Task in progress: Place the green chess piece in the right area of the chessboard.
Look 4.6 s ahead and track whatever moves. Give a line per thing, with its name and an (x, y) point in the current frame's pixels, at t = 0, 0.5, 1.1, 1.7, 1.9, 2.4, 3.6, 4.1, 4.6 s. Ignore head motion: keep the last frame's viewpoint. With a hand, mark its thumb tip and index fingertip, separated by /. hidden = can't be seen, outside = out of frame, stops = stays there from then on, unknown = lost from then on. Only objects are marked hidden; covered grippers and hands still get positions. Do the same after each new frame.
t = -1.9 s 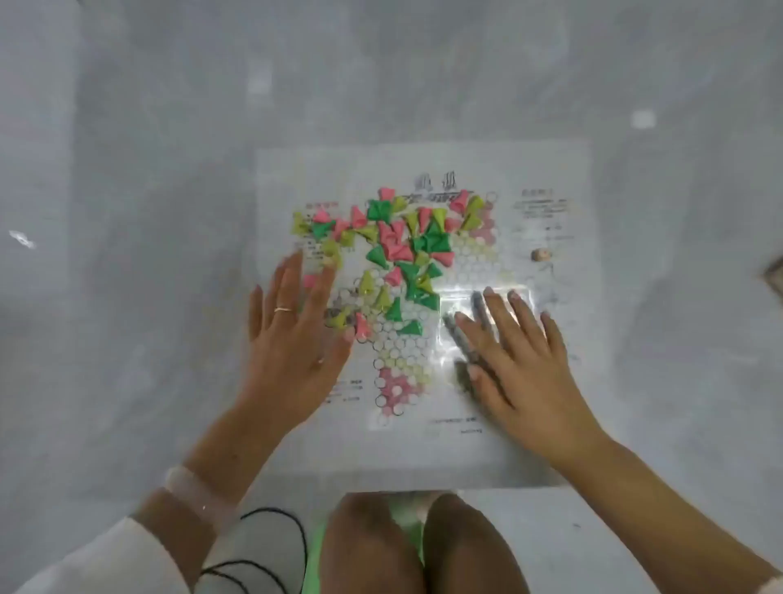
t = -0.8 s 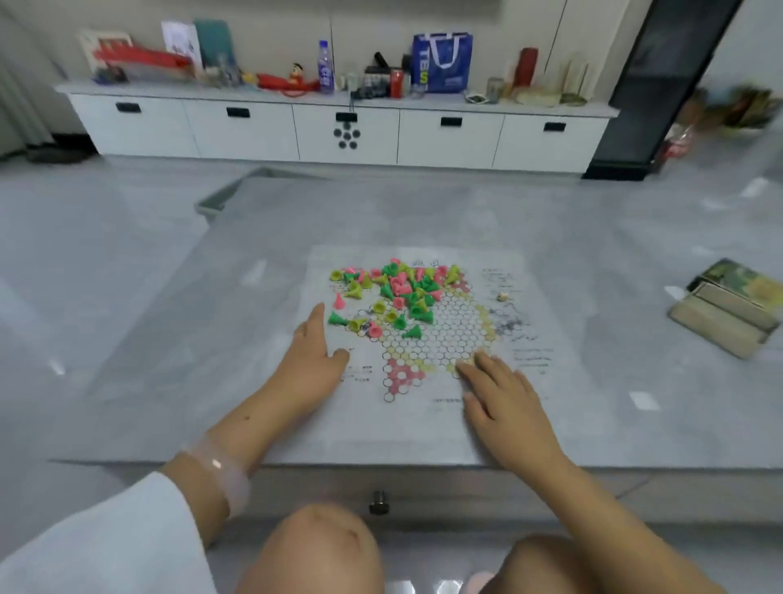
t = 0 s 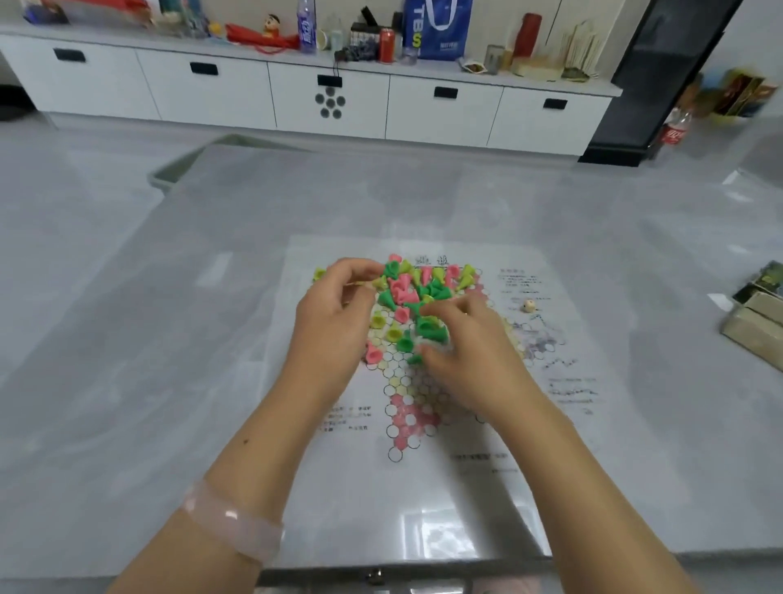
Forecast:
green cone game piece: hidden hidden hidden hidden hidden hidden (555, 422) (548, 445) (548, 444)
handful of green cone game pieces: (428, 329) (417, 335) (410, 328) (403, 338) (403, 349) (378, 338) (393, 362) (385, 351) (386, 355)
left hand: (367, 278)/(392, 260) (386, 279)/(414, 269) (372, 285)/(401, 273) (402, 308)/(431, 305) (408, 320)/(438, 310) (380, 311)/(405, 305) (411, 348)/(425, 335) (407, 335)/(418, 322) (414, 336)/(415, 326)
right hand: (422, 334)/(416, 296) (398, 329)/(407, 307) (401, 332)/(408, 324) (394, 314)/(388, 293) (401, 308)/(391, 288) (434, 285)/(424, 272) (557, 417)/(553, 420) (550, 437)/(544, 435) (549, 445)/(540, 428)

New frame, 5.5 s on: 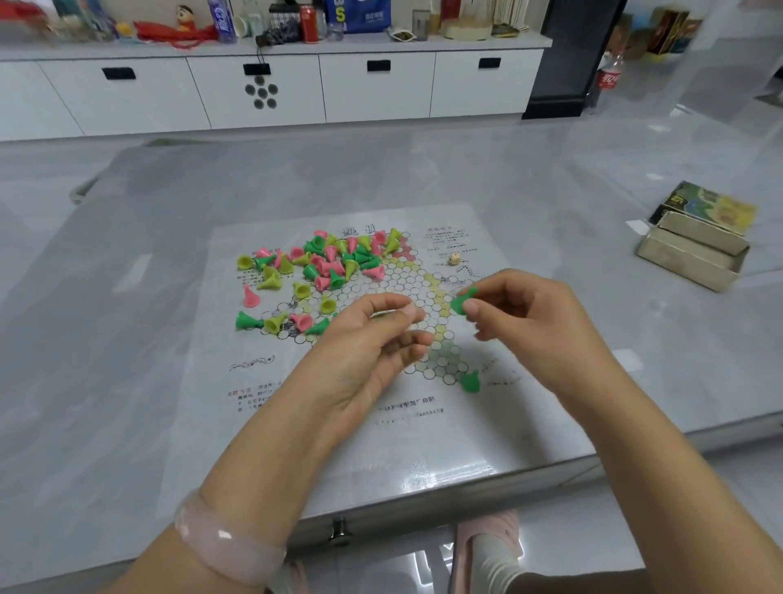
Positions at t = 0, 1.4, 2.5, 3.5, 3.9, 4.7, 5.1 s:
green cone game piece: (462, 303) hidden (463, 365) stops
handful of green cone game pieces: hidden (250, 304) (317, 333) (310, 306) (307, 307) (269, 301) (258, 296)
left hand: (418, 313)/(416, 299) (252, 282)/(263, 261) (307, 305)/(330, 290) (307, 264)/(340, 280) (303, 263)/(333, 284) (273, 275)/(292, 266) (258, 269)/(280, 260)
right hand: (459, 302)/(457, 299) (328, 274)/(328, 273) (276, 292)/(269, 284) (462, 342)/(458, 340) (457, 345)/(452, 341) (364, 246)/(346, 237) (359, 257)/(344, 251)

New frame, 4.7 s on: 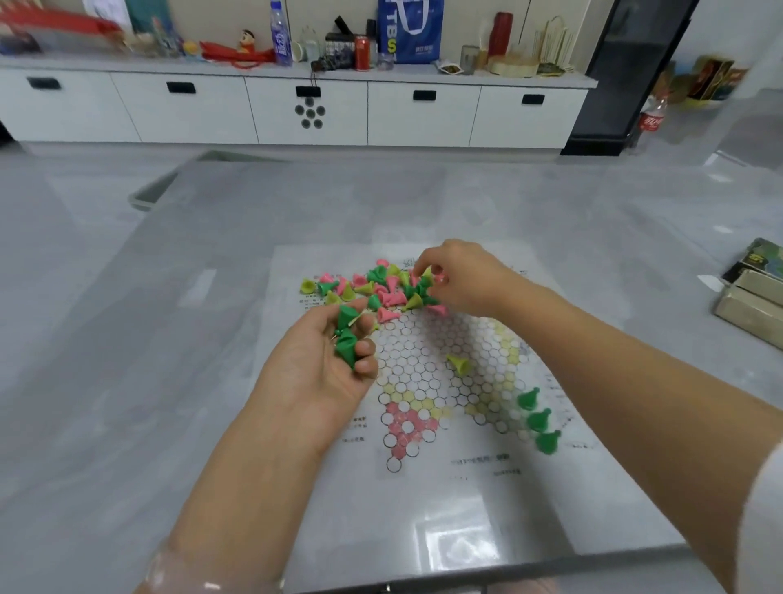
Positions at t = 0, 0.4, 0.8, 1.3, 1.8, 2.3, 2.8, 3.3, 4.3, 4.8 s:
green cone game piece: hidden (413, 287) (412, 255) (425, 312) (459, 313) (496, 343) (510, 347) (525, 374) (529, 387) (529, 387)
green cone game piece: hidden hidden hidden hidden hidden hidden hidden hidden (472, 338) (492, 344)
handful of green cone game pieces: (346, 336) (334, 329) (338, 329) (434, 356) (445, 383) (461, 385) (464, 385) (407, 362) (438, 357) (450, 370)
left hand: (352, 309)/(373, 302) (337, 302)/(361, 294) (341, 303)/(362, 294) (429, 325)/(459, 319) (453, 342)/(474, 345) (481, 324)/(486, 361) (486, 342)/(506, 361) (410, 326)/(435, 330) (446, 336)/(471, 327) (459, 339)/(489, 340)
right hand: (431, 281)/(412, 270) (421, 291)/(405, 282) (426, 263)/(416, 257) (438, 315)/(427, 313) (461, 330)/(446, 322) (509, 330)/(493, 327) (502, 342)/(497, 339) (527, 368)/(520, 365) (529, 335)/(512, 326) (486, 347)/(472, 328)

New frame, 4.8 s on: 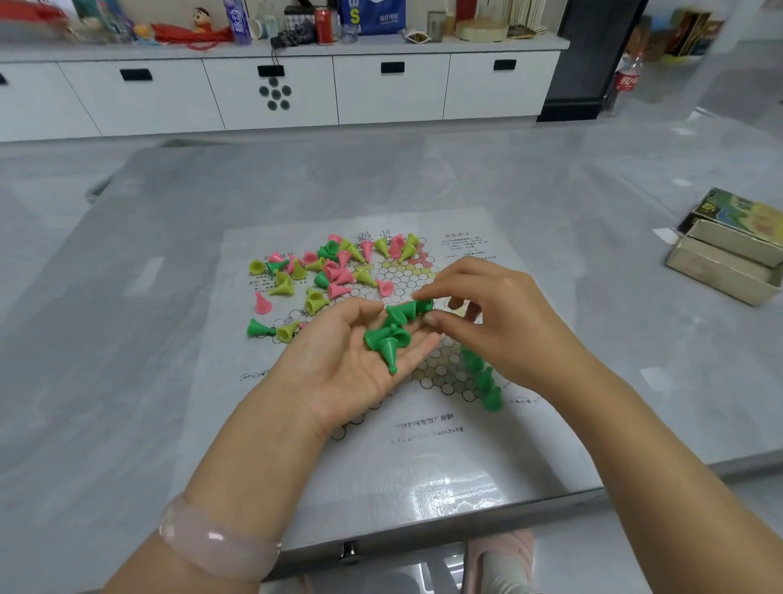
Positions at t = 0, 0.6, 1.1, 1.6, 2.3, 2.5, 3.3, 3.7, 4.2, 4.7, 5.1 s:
green cone game piece: (422, 306) (463, 384) (469, 392) stops
green cone game piece: hidden hidden hidden (417, 319) (448, 298) (432, 298) (435, 324) (453, 365) (453, 370) (460, 375) (462, 375)
green cone game piece: hidden hidden hidden hidden hidden hidden hidden (390, 328) (382, 325) (382, 323) (407, 323)
handful of green cone game pieces: (390, 337) (352, 322) (351, 321) (408, 345) (400, 352) (395, 354) (391, 361) (374, 348) (365, 345) (366, 343) (392, 344)
left hand: (395, 305)/(429, 304) (367, 300)/(382, 297) (364, 298)/(381, 296) (405, 305)/(449, 311) (431, 310)/(443, 323) (435, 304)/(438, 322) (429, 318)/(429, 329) (393, 313)/(412, 314) (385, 309)/(406, 309) (385, 309)/(406, 308) (398, 313)/(427, 306)
right hand: (424, 311)/(410, 294) (462, 382)/(458, 374) (465, 388)/(459, 382) (446, 327)/(429, 314) (435, 308)/(434, 293) (425, 305)/(425, 294) (440, 314)/(433, 315) (448, 341)/(444, 334) (455, 344)/(449, 344) (459, 351)/(452, 349) (444, 310)/(433, 304)

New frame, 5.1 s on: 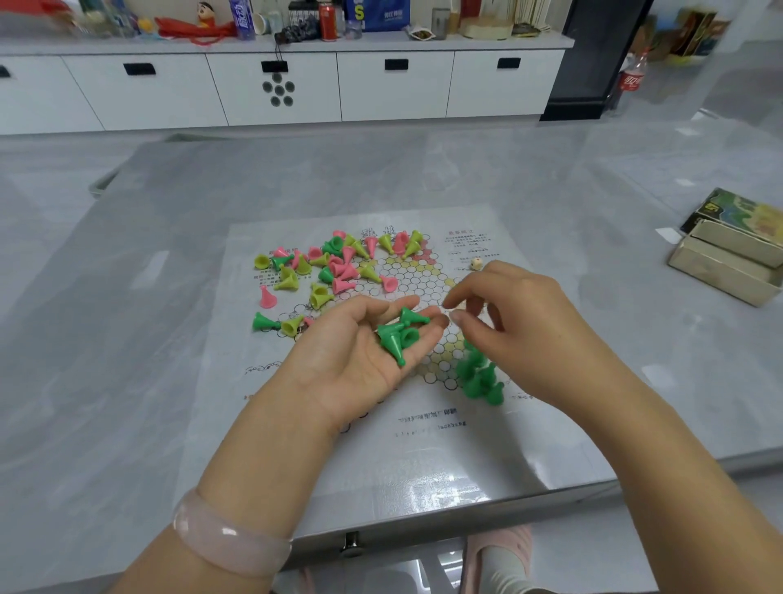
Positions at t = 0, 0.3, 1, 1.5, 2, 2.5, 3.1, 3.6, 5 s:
green cone game piece: (412, 317) (421, 312) (433, 314) (434, 319) (440, 321) (449, 380) stops
green cone game piece: hidden hidden hidden hidden hidden hidden (356, 341) (382, 336) (430, 376)
handful of green cone game pieces: (396, 338) (410, 337) (416, 356) (389, 360) (381, 349) (358, 338) (359, 334) hidden (348, 329)
left hand: (404, 308)/(432, 301) (408, 307)/(452, 300) (441, 315)/(462, 316) (433, 319)/(428, 329) (407, 317)/(419, 312) (364, 306)/(381, 298) (366, 304)/(380, 295) (401, 318)/(434, 305) (363, 301)/(379, 295)
right hand: (449, 305)/(438, 300) (435, 315)/(421, 305) (439, 312)/(437, 310) (437, 313)/(426, 308) (442, 299)/(437, 308) (435, 358)/(432, 358) (443, 341)/(430, 345) (390, 352)/(379, 343) (419, 354)/(420, 356)

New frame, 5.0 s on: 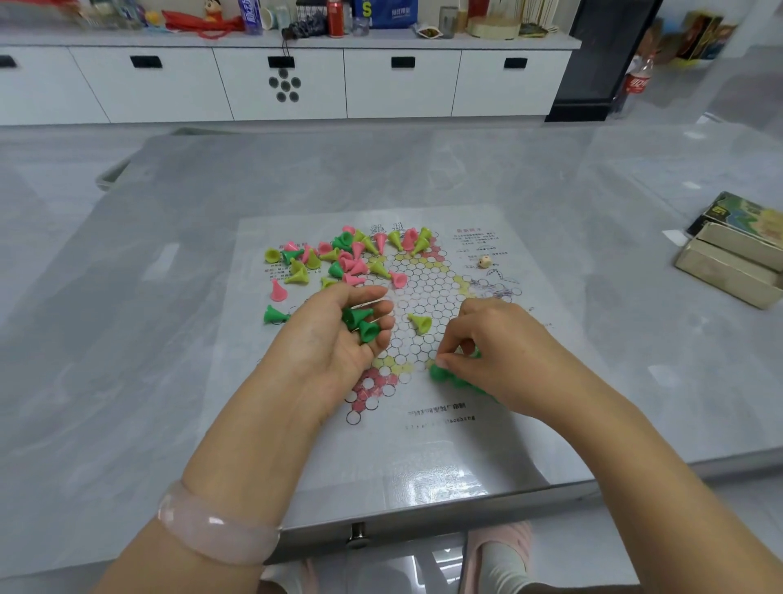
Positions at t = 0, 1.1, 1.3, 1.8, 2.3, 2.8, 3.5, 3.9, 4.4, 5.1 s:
green cone game piece: hidden hidden hidden hidden hidden (273, 296) (429, 277) (458, 277) (465, 302) (468, 348)
handful of green cone game pieces: (360, 323) (245, 285) (239, 296) (239, 292) (233, 289) (272, 298) (388, 332) (422, 340) (410, 327) (382, 314)
left hand: (376, 296)/(392, 290) (245, 264)/(262, 241) (237, 269)/(252, 247) (233, 266)/(250, 249) (230, 266)/(243, 247) (268, 263)/(297, 251) (415, 297)/(435, 298) (450, 294)/(462, 304) (433, 288)/(446, 291) (390, 284)/(413, 279)
right hand: (429, 349)/(430, 351) (341, 245)/(329, 249) (332, 255)/(325, 262) (282, 201)/(281, 210) (338, 237)/(329, 241) (272, 288)/(259, 288) (419, 282)/(430, 271) (448, 286)/(448, 277) (469, 283)/(470, 293) (463, 328)/(469, 335)

